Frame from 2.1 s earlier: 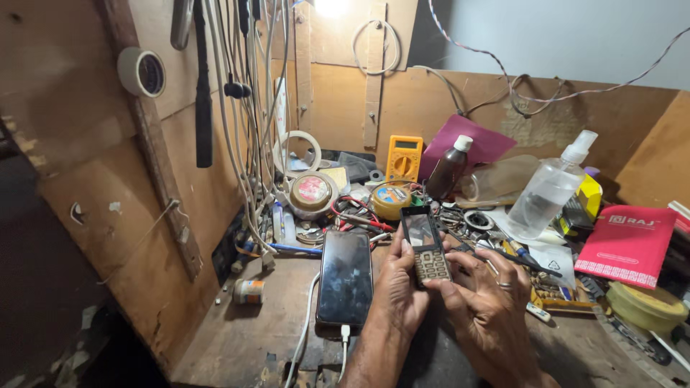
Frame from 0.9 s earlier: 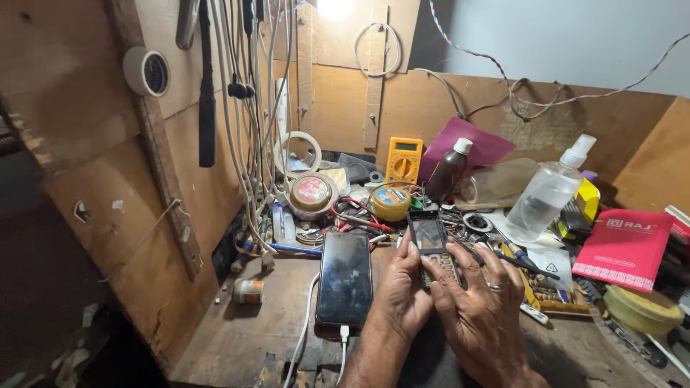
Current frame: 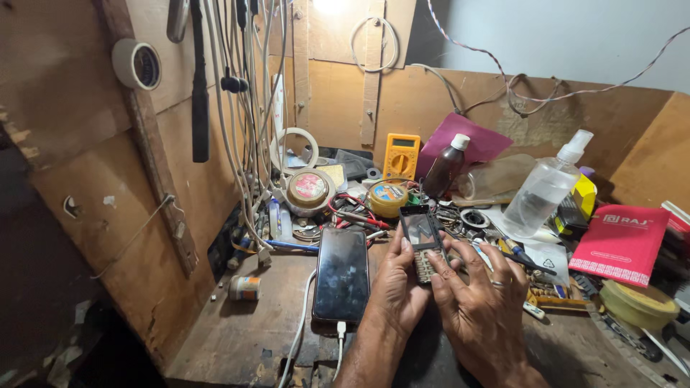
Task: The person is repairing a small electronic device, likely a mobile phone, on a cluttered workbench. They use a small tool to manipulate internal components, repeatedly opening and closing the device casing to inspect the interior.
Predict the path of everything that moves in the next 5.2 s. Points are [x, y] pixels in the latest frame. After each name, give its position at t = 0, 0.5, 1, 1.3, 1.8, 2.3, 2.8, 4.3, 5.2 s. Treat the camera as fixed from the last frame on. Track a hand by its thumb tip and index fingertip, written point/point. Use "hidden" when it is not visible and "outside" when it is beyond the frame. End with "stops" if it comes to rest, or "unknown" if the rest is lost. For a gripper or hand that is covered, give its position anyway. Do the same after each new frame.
black keypad phone front casing: [424, 244] [422, 248] [420, 246] [424, 243] [428, 241] [459, 245] [454, 284] [432, 276] [427, 271]
left hand: [403, 240]/[412, 217] [402, 238]/[406, 216] [404, 241]/[406, 218] [411, 238]/[419, 223] [427, 244]/[416, 220] [368, 227]/[422, 228] [443, 251]/[476, 263] [416, 237]/[439, 239] [410, 242]/[433, 234]
right hand: [436, 283]/[433, 255] [446, 282]/[445, 255] [435, 282]/[436, 256] [476, 271]/[480, 248] [447, 275]/[460, 240] [487, 278]/[484, 234] [491, 282]/[466, 236] [448, 277]/[436, 251] [464, 268]/[451, 250]

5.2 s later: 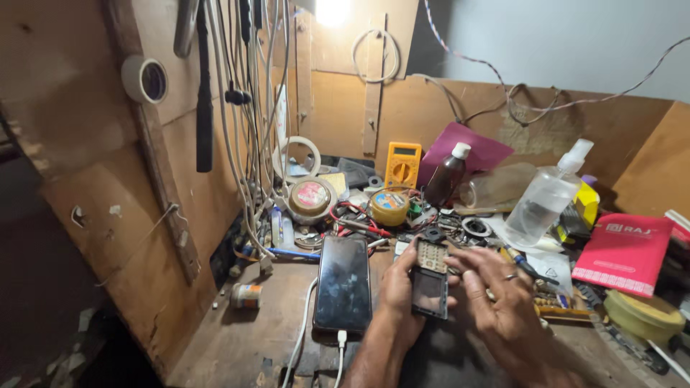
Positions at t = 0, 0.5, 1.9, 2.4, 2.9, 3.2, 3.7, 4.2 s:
white and green toothbrush: [501, 300] [501, 300] [501, 300] [501, 300] [501, 300] [501, 298] [519, 287] [513, 274]
left hand: [413, 249]/[436, 241] [411, 245]/[428, 232] [403, 245]/[425, 235] [405, 247]/[420, 233] [403, 247]/[420, 235] [407, 253]/[411, 235] [409, 249]/[416, 239] [401, 243]/[424, 240]
right hand: [467, 276]/[454, 257] [435, 294]/[442, 260] [488, 273]/[485, 277] [463, 277]/[461, 270] [461, 277]/[466, 264] [498, 295]/[506, 282] [511, 281]/[520, 273] [505, 276]/[506, 264]

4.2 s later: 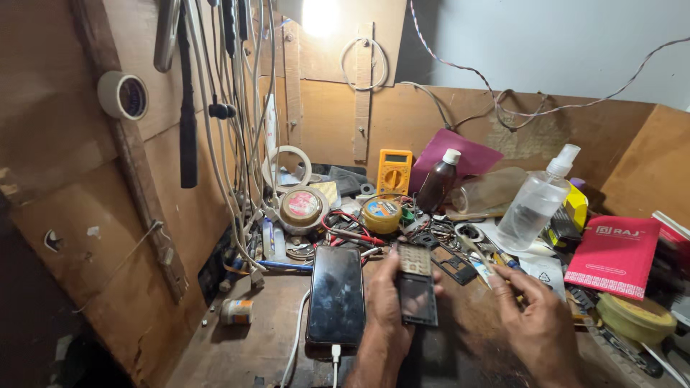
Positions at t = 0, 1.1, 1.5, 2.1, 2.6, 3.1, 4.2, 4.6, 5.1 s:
black keypad phone front casing: [416, 283] [429, 293] [437, 288] [426, 276] [424, 276] [424, 274] [415, 268] [424, 273] [427, 274]
white and green toothbrush: [502, 279] [487, 286] [486, 271] [456, 287] [453, 286] [474, 295] [442, 306] [508, 295] [494, 295]
left hand: [391, 251]/[414, 247] [416, 256]/[442, 258] [413, 257]/[434, 252] [403, 255]/[411, 243] [402, 258]/[406, 242] [398, 255]/[404, 243] [393, 250]/[403, 238] [393, 251]/[405, 237] [396, 251]/[412, 238]
right hand: [494, 282]/[496, 269] [461, 289]/[461, 257] [477, 284]/[478, 263] [449, 299]/[448, 275] [452, 295]/[451, 272] [475, 308]/[472, 278] [445, 327]/[435, 300] [510, 305]/[507, 287] [498, 280]/[506, 295]

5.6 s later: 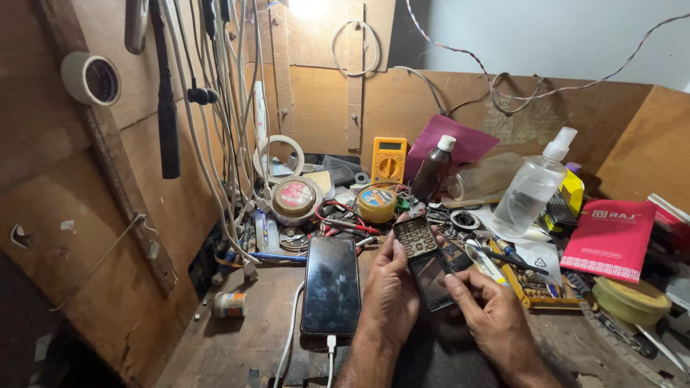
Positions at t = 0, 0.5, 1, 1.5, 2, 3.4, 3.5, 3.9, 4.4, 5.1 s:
black keypad phone front casing: [426, 263] [470, 245] [459, 222] [408, 194] [428, 218] [435, 280] [436, 280] [432, 281] [433, 284] [427, 280]
white and green toothbrush: [496, 274] [508, 278] [502, 281] [500, 279] [497, 273] [497, 273] [499, 276] [499, 287] [457, 271] [449, 265]
left hand: [398, 241]/[408, 220] [404, 244]/[415, 267] [446, 246]/[450, 251] [391, 201]/[402, 211] [402, 212]/[412, 233] [418, 261]/[412, 246] [418, 261]/[411, 247] [421, 275]/[412, 251] [420, 277]/[411, 249] [419, 275]/[404, 249]
right hand: [451, 282]/[443, 290] [491, 266]/[482, 277] [504, 269]/[486, 271] [529, 270]/[502, 272] [517, 268]/[503, 268] [488, 275]/[503, 284] [492, 285]/[511, 287] [502, 297]/[511, 291] [464, 279]/[463, 264] [449, 284]/[450, 261]

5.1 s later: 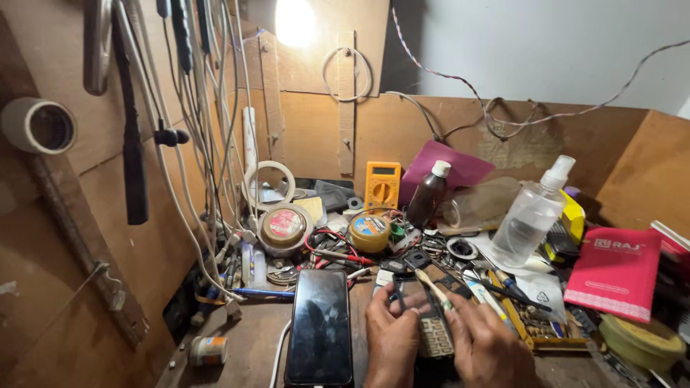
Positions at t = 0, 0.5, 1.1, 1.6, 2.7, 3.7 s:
black keypad phone front casing: [424, 317] [431, 319] [423, 313] [424, 313] [423, 313] [435, 298]
white and green toothbrush: [445, 302] [451, 310] [501, 320] [437, 312] [498, 316] [494, 315]
left hand: [414, 312]/[398, 283] [420, 314]/[411, 282] [415, 313]/[399, 279] [423, 326]/[418, 281] [419, 323]/[396, 272] [398, 263]/[383, 255]
right hand: [446, 323]/[446, 297] [455, 321]/[455, 303] [501, 332]/[504, 318] [439, 317]/[440, 305] [493, 325]/[497, 307] [484, 315]/[500, 312]

